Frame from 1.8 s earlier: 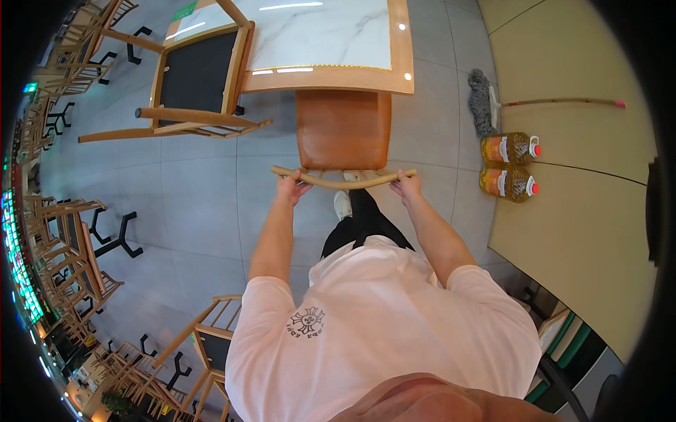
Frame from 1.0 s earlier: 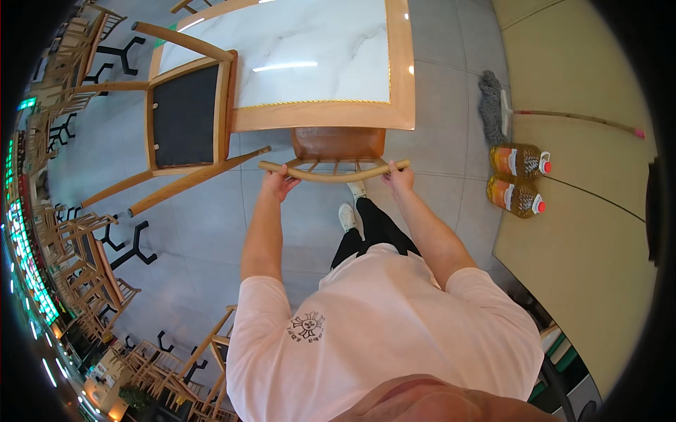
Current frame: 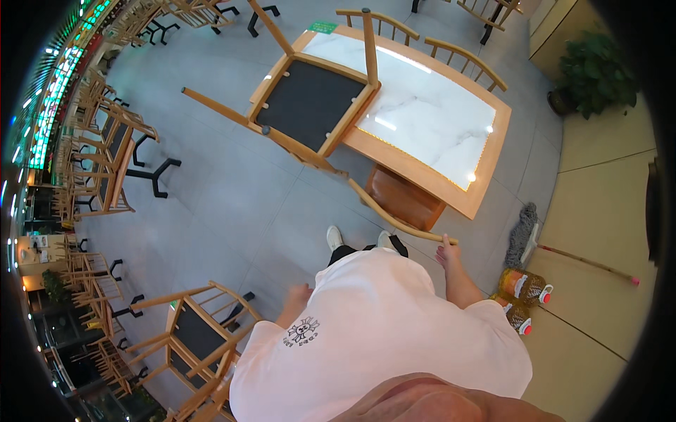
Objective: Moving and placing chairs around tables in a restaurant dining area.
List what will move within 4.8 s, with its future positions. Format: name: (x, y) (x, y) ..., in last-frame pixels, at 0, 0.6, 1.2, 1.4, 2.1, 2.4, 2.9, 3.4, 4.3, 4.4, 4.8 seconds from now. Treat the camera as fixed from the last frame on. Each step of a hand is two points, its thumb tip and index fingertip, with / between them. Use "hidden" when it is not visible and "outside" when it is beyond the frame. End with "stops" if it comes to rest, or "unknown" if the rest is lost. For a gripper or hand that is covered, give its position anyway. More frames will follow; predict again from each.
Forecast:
wooden chair with brown seat: (311, 105) (311, 105) (309, 107) (309, 106) (298, 101) (286, 94) (287, 89) (271, 83) (224, 84) (216, 92) (205, 114)
left hand: (310, 290)/(306, 290) (306, 195)/(301, 181) (333, 163)/(327, 153) (332, 162)/(328, 155) (294, 149)/(292, 146) (258, 129)/(259, 129) (220, 107)/(223, 107) (202, 96)/(208, 98) (179, 124)/(179, 129) (177, 134)/(177, 139) (185, 168)/(186, 172)
right hand: (445, 234)/(443, 242) (402, 245)/(398, 252) (392, 260)/(391, 267) (387, 244)/(387, 250) (375, 244)/(373, 249) (363, 217)/(357, 222) (364, 198)/(354, 190) (339, 176)/(324, 177) (236, 150)/(236, 157) (223, 153)/(223, 158) (186, 168)/(187, 171)

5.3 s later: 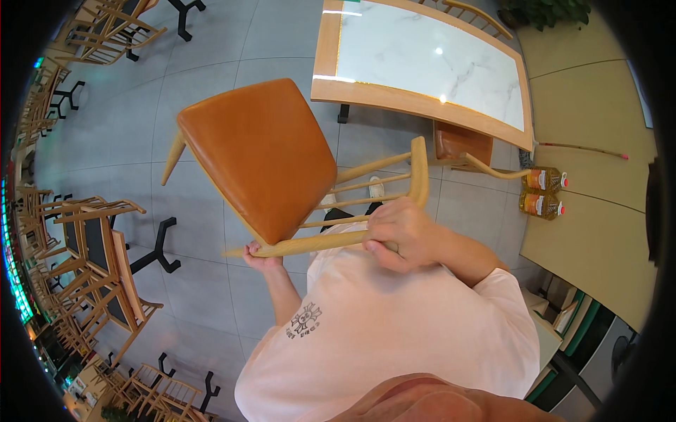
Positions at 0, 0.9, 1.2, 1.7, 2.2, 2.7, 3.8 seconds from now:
wooden chair with brown seat: (266, 160) (375, 144) (385, 142) (377, 142) (368, 144) (375, 139) (379, 134)
left hand: (244, 248)/(249, 252) (341, 189)/(346, 201) (365, 165)/(379, 169) (338, 150)/(346, 155) (314, 155)/(315, 156) (319, 147)/(319, 146) (308, 138)/(305, 145)
right hand: (377, 243)/(380, 243) (407, 151)/(408, 161) (380, 146)/(387, 154) (382, 169)/(387, 159) (393, 184)/(389, 184) (399, 165)/(398, 169) (407, 180)/(396, 190)

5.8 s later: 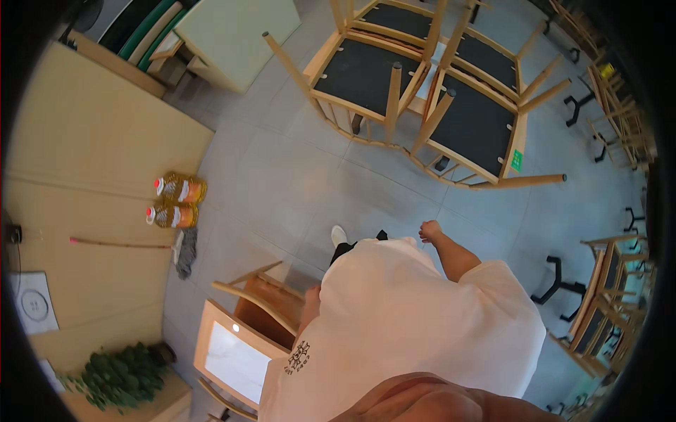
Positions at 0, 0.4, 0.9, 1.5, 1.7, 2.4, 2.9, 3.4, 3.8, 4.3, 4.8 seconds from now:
wooden chair with brown seat: (364, 77) (364, 77) (364, 77) (364, 77) (364, 77) (374, 80) (368, 70) (348, 54) (352, 61) (346, 52) (321, 36)
left hand: (323, 289)/(322, 287) (285, 260)/(287, 260) (303, 219)/(305, 221) (380, 143)/(378, 122) (396, 138)/(393, 116) (402, 137)/(401, 132) (385, 123)/(385, 119) (334, 93)/(335, 87) (306, 74)/(306, 69) (280, 56)/(283, 54) (250, 45)/(253, 45)
right hand: (419, 225)/(418, 230) (398, 229)/(395, 238) (400, 259)/(403, 257) (404, 197)/(403, 200) (413, 210)/(411, 213) (419, 219)/(417, 222) (400, 221)/(399, 224) (400, 186)/(392, 194) (410, 174)/(396, 167) (395, 157)/(386, 153) (365, 120)/(351, 122)

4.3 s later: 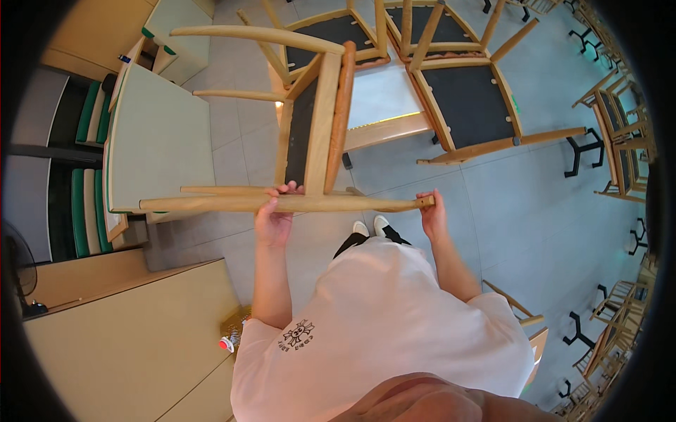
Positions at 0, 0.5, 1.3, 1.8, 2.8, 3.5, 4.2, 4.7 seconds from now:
wooden chair with brown seat: (319, 129) (282, 133) (238, 209) (280, 227) (359, 189) (358, 189) (364, 174) (363, 172)
left hand: (277, 201)/(277, 196) (223, 208)/(226, 206) (218, 265)/(223, 270) (262, 276)/(266, 276) (317, 228)/(331, 235) (316, 238)/(315, 237) (314, 201)/(314, 202) (311, 198)/(308, 200)
right hand: (438, 193)/(427, 196) (413, 197)/(401, 207) (293, 251)/(294, 259) (303, 243)/(306, 250) (321, 237)/(332, 233) (401, 228)/(406, 232) (401, 192)/(406, 196) (395, 188)/(402, 195)

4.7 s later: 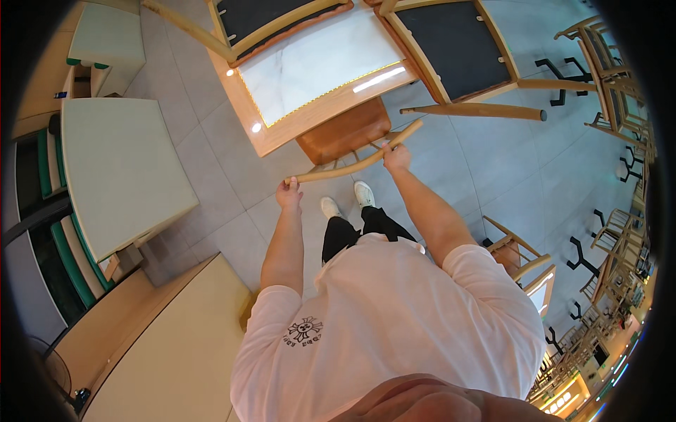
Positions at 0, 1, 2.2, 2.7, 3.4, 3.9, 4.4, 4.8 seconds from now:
left hand: (295, 177)/(292, 177) (295, 179)/(298, 190) (368, 178)/(366, 177) (409, 149)/(407, 150) (481, 121)/(475, 118) (522, 102)/(510, 82) (516, 86)/(506, 77) (518, 86)/(514, 77)
right hand: (385, 144)/(393, 149) (421, 242)/(419, 244) (461, 235)/(458, 235) (499, 213)/(496, 213) (526, 172)/(523, 172) (537, 154)/(534, 155) (540, 167)/(537, 167) (537, 162)/(534, 162)

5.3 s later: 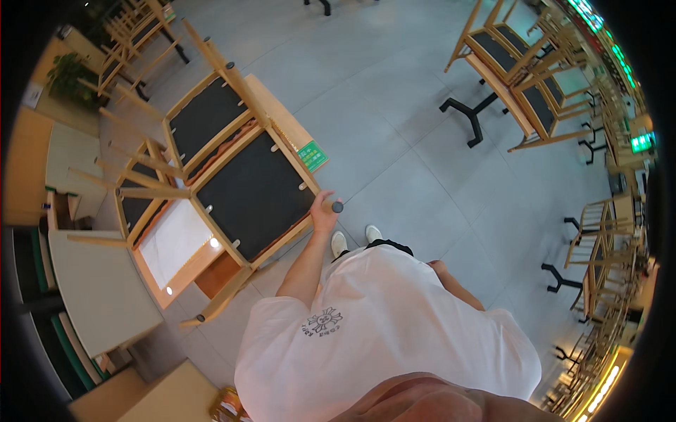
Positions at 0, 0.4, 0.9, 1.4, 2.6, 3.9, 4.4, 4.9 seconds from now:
wooden chair with brown seat: (255, 196) (253, 198) (257, 200) (278, 203) (349, 210) (337, 246) (318, 232) (312, 233)
left hand: (338, 199)/(333, 194) (330, 197)/(326, 198) (324, 202)/(321, 202) (344, 204)/(340, 204) (412, 252)/(406, 248) (315, 288)/(321, 276) (334, 273)/(339, 262) (305, 276)/(296, 280)
right hand: (426, 264)/(427, 266) (431, 238)/(431, 239) (426, 214)/(424, 214) (398, 197)/(394, 206) (466, 149)/(457, 160) (390, 222)/(395, 214) (327, 255)/(334, 242) (367, 237)/(369, 220)

